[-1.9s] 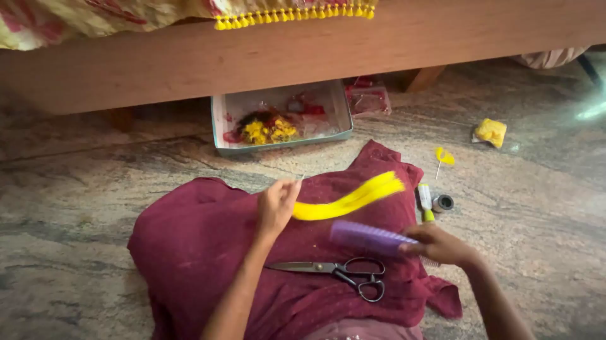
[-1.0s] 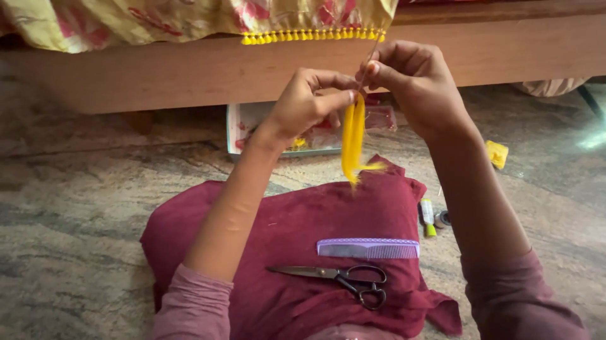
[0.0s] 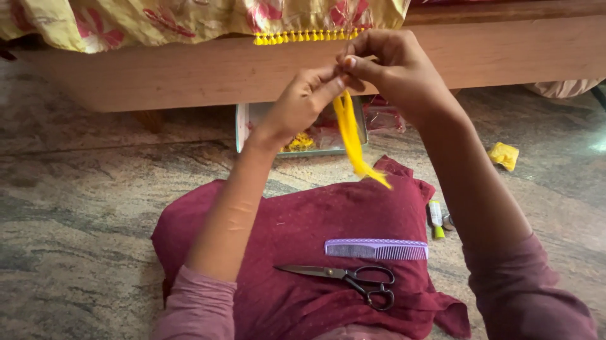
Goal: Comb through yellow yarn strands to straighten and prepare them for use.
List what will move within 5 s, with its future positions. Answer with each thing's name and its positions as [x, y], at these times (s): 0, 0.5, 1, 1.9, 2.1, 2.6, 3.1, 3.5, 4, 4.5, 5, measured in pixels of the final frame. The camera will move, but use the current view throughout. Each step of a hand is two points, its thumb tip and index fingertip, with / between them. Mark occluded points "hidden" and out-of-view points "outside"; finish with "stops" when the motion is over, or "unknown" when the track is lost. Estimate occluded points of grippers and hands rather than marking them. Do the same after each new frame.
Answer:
thick yellow yarn bundle: [350, 137] [349, 122] [360, 112] [365, 125] [362, 129] [364, 140] [356, 168] [355, 169] [364, 171] [353, 169] [358, 161]
long metal needle: [347, 52] [370, 13] hidden hidden hidden [359, 62] [332, 67] [307, 66] [326, 93] [334, 83] [379, 79]
left hand: [347, 80]/[363, 84] [350, 153]/[366, 158] [347, 199]/[362, 201] [341, 221]/[353, 219] [335, 226]/[342, 225] [351, 96]/[363, 89] [333, 89]/[346, 93] [310, 84]/[322, 85] [325, 116]/[337, 120] [332, 108]/[342, 109] [360, 124]/[366, 112]
right hand: [345, 62]/[344, 63] [368, 3]/[364, 11] outside outside [398, 9]/[393, 15] [358, 76]/[351, 76] [352, 124]/[340, 125] [351, 137]/[342, 141] [379, 132]/[368, 136] [358, 133]/[355, 121] [377, 84]/[369, 85]

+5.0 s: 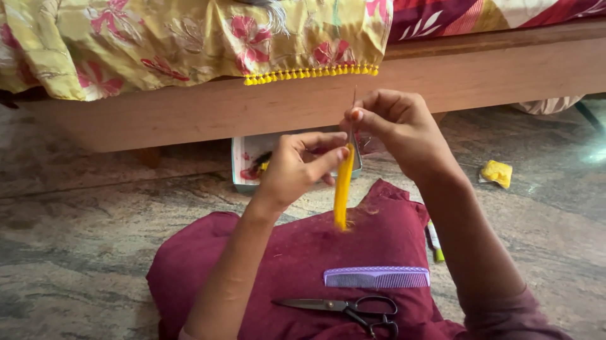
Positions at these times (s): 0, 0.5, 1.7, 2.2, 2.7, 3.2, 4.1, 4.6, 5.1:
thick yellow yarn bundle: [343, 186] [358, 198] [301, 155] [316, 170] [345, 189] [346, 192] [328, 181] [329, 178] [323, 186]
long metal needle: [353, 113] [358, 122] [409, 251] stops
left hand: [343, 152]/[348, 140] [340, 156]/[342, 158] [295, 145]/[295, 150] [311, 163]/[308, 166] [367, 221]/[366, 233] [334, 125]/[361, 107] [323, 115]/[339, 103] [316, 113]/[332, 102] [304, 108]/[319, 97]
right hand: [355, 115]/[348, 115] [357, 122]/[353, 124] [360, 181]/[359, 175] [325, 167]/[308, 165] [335, 160]/[331, 158] [383, 134]/[379, 126] [341, 155]/[339, 152] [336, 160]/[329, 158] [334, 163]/[325, 156]

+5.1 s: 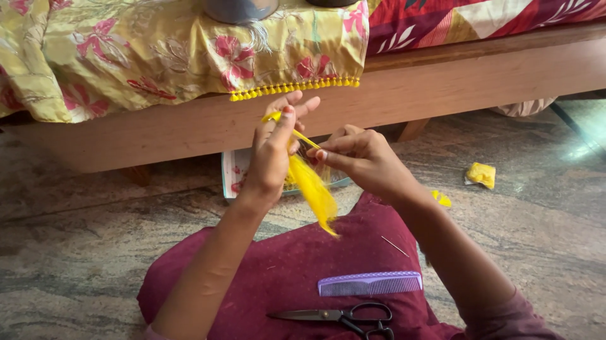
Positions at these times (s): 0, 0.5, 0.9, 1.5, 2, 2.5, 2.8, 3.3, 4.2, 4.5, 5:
thick yellow yarn bundle: [309, 181] [308, 183] [301, 191] [319, 172] [348, 214] [357, 250] [359, 247] [356, 253] [347, 245] [333, 241] [261, 239]
thin yellow yarn strand: [305, 139] [307, 138] [315, 180] [350, 179] [372, 179] [470, 206] [476, 200] [483, 206] [495, 233] [516, 239] [573, 287]
left hand: [286, 106]/[301, 95] [284, 107]/[304, 99] [261, 101]/[299, 115] [311, 123]/[328, 121] [322, 192]/[355, 217] [314, 251]/[326, 260] [324, 254]/[331, 259] [318, 256]/[325, 260] [310, 252]/[317, 254] [285, 244]/[292, 245] [203, 225]/[212, 223]
right hand: [319, 158]/[310, 152] [321, 154]/[314, 151] [365, 256]/[353, 254] [338, 171]/[331, 150] [383, 167]/[375, 168] [513, 202]/[503, 205] [515, 197]/[508, 199] [529, 197]/[525, 197] [545, 237]/[543, 237] [584, 258]/[582, 255] unknown

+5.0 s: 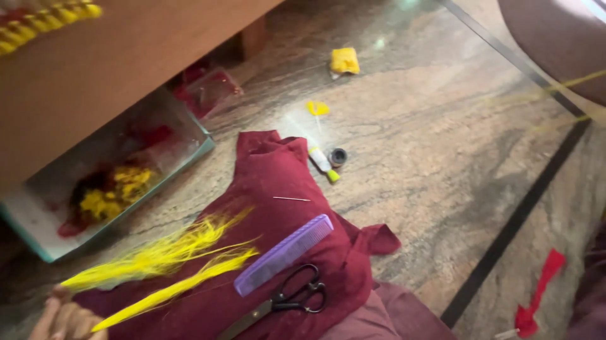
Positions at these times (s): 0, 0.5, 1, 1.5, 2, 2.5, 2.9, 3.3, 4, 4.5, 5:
thick yellow yarn bundle: [151, 262] [150, 255] [160, 256] [155, 268] [129, 287] [120, 277] [131, 262] [223, 185] [235, 191] [248, 194] [247, 202]
purple comb: [284, 255] [284, 255] [284, 255] [284, 255] [284, 255] [284, 255] [284, 255] [284, 255] [239, 165] [227, 190] [279, 127]
long metal needle: [292, 198] [292, 198] [292, 198] [292, 198] [301, 167] [350, 189] stops
thin yellow yarn strand: [448, 140] [489, 148] [449, 159] [372, 179] stops
left hand: [50, 303]/[61, 293] [63, 302]/[73, 294] [84, 306]/[94, 301] [82, 296]/[94, 298] [17, 301]/[27, 298] [12, 272]/[27, 253] [56, 252]/[71, 225] [184, 203]/[192, 195] [202, 218]/[206, 205] [224, 223]/[225, 211] [227, 226]/[230, 218]

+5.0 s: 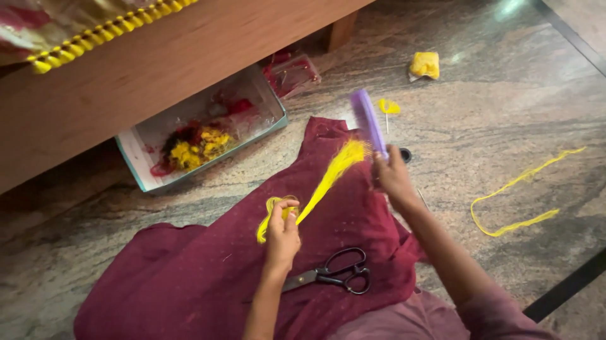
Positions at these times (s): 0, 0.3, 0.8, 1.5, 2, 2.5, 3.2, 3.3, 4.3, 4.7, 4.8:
thick yellow yarn bundle: [317, 194] [294, 187] [246, 172] [271, 213] [270, 222] [266, 222] [257, 228] [257, 229] [254, 222] stops
purple comb: [369, 127] [341, 260] [347, 261] [347, 261] [341, 237] [328, 152] [306, 170] [285, 188] [318, 165] [383, 157] [384, 158]
left hand: [294, 212]/[298, 205] [264, 191]/[266, 182] [230, 139]/[257, 143] [165, 257]/[165, 251] [164, 296]/[155, 277] [147, 309]/[140, 286] [148, 305]/[142, 286] [147, 305]/[141, 286] [144, 305]/[139, 286] [142, 300]/[137, 282] [130, 303]/[130, 289]
right hand: [372, 160]/[371, 156] [367, 234]/[362, 231] [272, 155]/[271, 164] [374, 144]/[370, 141] [371, 242]/[370, 222] [360, 173]/[357, 164] [342, 184]/[336, 171] [338, 193]/[325, 180] [350, 190]/[345, 175] [399, 157]/[391, 150] [387, 168]/[391, 152]

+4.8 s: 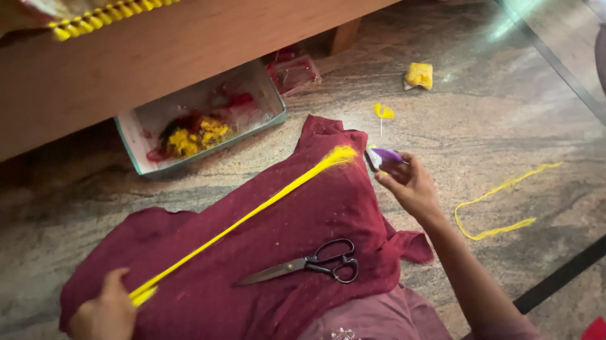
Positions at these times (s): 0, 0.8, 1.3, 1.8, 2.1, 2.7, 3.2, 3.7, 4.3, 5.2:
thick yellow yarn bundle: [248, 216] [234, 224] [236, 237] [238, 226] [237, 227] [236, 225] [222, 218] [196, 233] [226, 233] [259, 217]
purple comb: [388, 157] [361, 142] [321, 170] [354, 142] [357, 157] [340, 170] [367, 146] [293, 254] [308, 242] [322, 173]
left hand: [122, 288]/[123, 274] [118, 288]/[101, 281] [118, 279]/[103, 273] [116, 286]/[102, 277] [111, 286]/[104, 285] [107, 292]/[103, 287] [112, 292]/[103, 289] [59, 306]/[62, 290] [92, 282]/[93, 269] [145, 272]/[137, 259]
right hand: [388, 168]/[393, 153] [365, 157]/[367, 157] [348, 176]/[343, 166] [367, 173]/[363, 157] [365, 175]/[361, 155] [368, 178]/[357, 160] [373, 165]/[375, 162] [292, 238]/[290, 232] [341, 173]/[337, 174] [344, 197]/[350, 176]

